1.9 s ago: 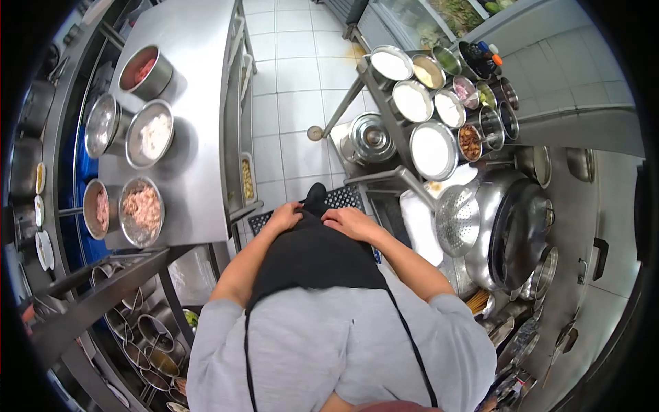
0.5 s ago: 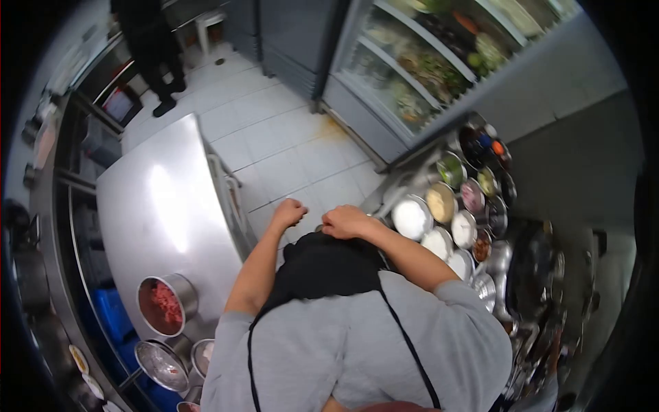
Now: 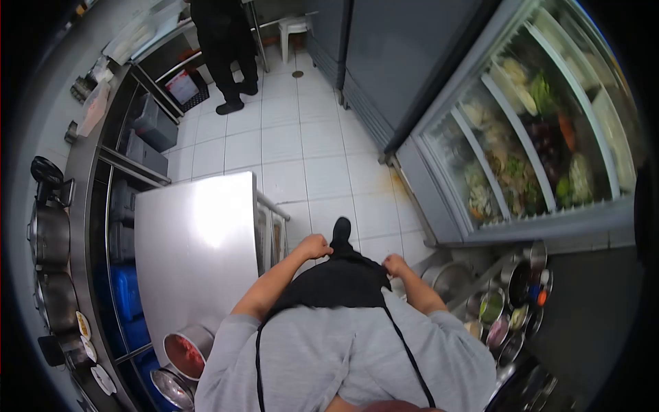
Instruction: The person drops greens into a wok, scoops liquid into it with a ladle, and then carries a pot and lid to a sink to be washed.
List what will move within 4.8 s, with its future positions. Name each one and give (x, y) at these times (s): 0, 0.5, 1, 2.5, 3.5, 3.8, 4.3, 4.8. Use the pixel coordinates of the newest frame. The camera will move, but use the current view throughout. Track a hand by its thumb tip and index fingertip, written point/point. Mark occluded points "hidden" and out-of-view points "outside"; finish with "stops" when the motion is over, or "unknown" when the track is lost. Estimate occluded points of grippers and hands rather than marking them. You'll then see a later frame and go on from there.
left hand: (331, 251)/(323, 253) (295, 176)/(299, 175) (297, 117)/(300, 122) (383, 141)/(382, 136) (365, 177)/(363, 176) (387, 221)/(385, 220) (442, 271)/(444, 266) (442, 269)/(449, 257)
right hand: (383, 265)/(385, 269) (378, 176)/(380, 181) (382, 206)/(378, 211) (308, 173)/(304, 171) (364, 179)/(360, 179) (368, 201)/(365, 201) (378, 242)/(376, 241) (374, 253)/(372, 254)

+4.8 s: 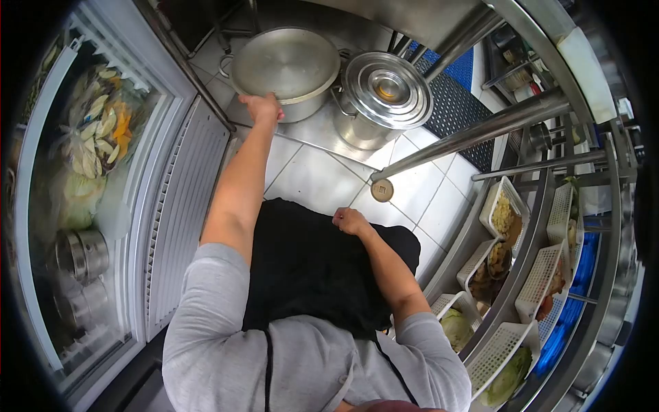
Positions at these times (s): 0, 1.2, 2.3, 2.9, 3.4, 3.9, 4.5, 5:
domed aluminium lid: (285, 64) (288, 85) (348, 172) (347, 189) (338, 189) (281, 139) (273, 81) (274, 71)
left hand: (273, 95)/(240, 100) (256, 116)/(248, 111) (280, 151)/(289, 150) (278, 105)/(268, 110) (270, 127)/(272, 134) (224, 162)/(225, 140) (247, 114)/(238, 103) (249, 104)/(245, 113)
right hand: (335, 221)/(336, 219) (324, 201)/(321, 203) (370, 221)/(379, 200) (371, 233)/(376, 213) (362, 228)/(367, 204) (351, 170)/(339, 137) (338, 225)/(340, 205) (336, 224)/(337, 212)

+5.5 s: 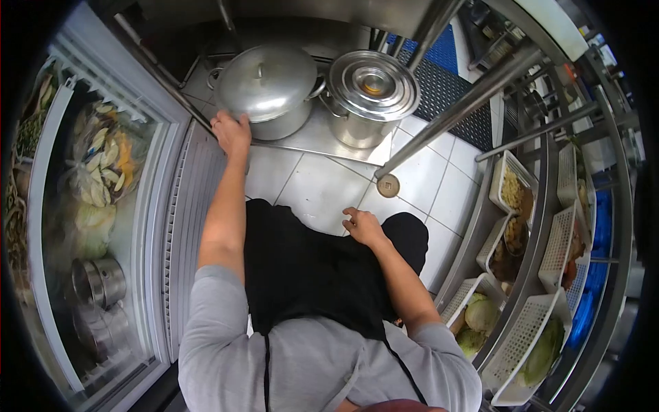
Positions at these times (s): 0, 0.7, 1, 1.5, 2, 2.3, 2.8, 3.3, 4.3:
tall steel stockpot: (367, 109) (367, 109) (366, 106) (366, 125) (367, 136) (370, 143) (380, 149) (378, 147) (363, 143)
ridged shiny steel lid: (373, 84) (373, 84) (373, 84) (373, 106) (364, 120) (365, 126) (362, 128) (328, 125) (242, 172)
left hand: (249, 114)/(232, 110) (272, 108)/(260, 86) (272, 107)/(259, 84) (270, 106)/(258, 83) (294, 114)/(278, 89) (349, 138)/(343, 112) (371, 137)/(371, 118) (334, 116)/(330, 106) (239, 156)/(252, 146)
right hand: (346, 222)/(347, 213) (344, 125)/(341, 126) (345, 109)/(336, 109) (367, 144)/(362, 151) (375, 167)/(364, 175) (384, 172)/(369, 182) (388, 175)/(371, 182) (390, 178)/(374, 191) (366, 182)/(390, 173)

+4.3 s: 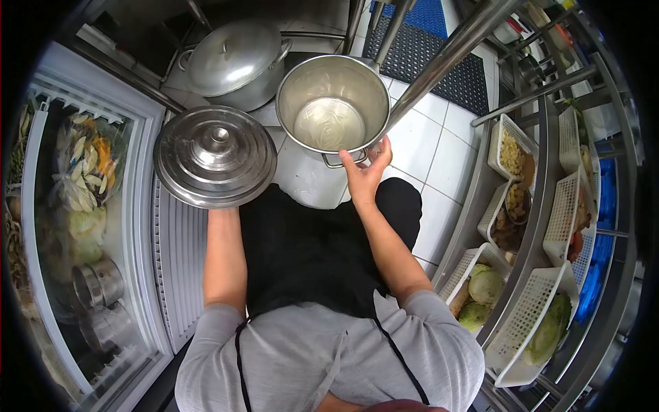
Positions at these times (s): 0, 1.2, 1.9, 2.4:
tall steel stockpot: (333, 109) (327, 114) (333, 104) (371, 226)
left hand: (211, 140)/(223, 129) (202, 152)/(212, 139) unknown
right hand: (345, 152)/(371, 139) (344, 159)/(362, 150) (386, 194)/(433, 151) (464, 286)/(507, 213)

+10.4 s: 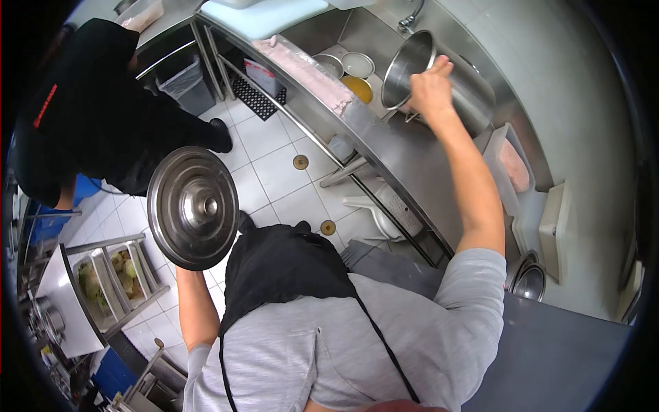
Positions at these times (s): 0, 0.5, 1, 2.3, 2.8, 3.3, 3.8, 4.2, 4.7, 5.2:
tall steel stockpot: (438, 82) (400, 102) (146, 225) (72, 198) (67, 207) (64, 208) (46, 198) (42, 206) (33, 228) (26, 246)
ridged shiny steel lid: hidden hidden (121, 308) (75, 203) (67, 207) (56, 202) (42, 200) (39, 209) (29, 230) (23, 249)
right hand: (416, 94)/(425, 76) (459, 108)/(476, 115) (171, 233)/(172, 213) (82, 184)/(76, 170) (64, 165)/(58, 160) (69, 170)/(68, 171) (40, 175)/(44, 175) (39, 188)/(41, 184) (28, 208)/(28, 205) (21, 230)/(20, 229)

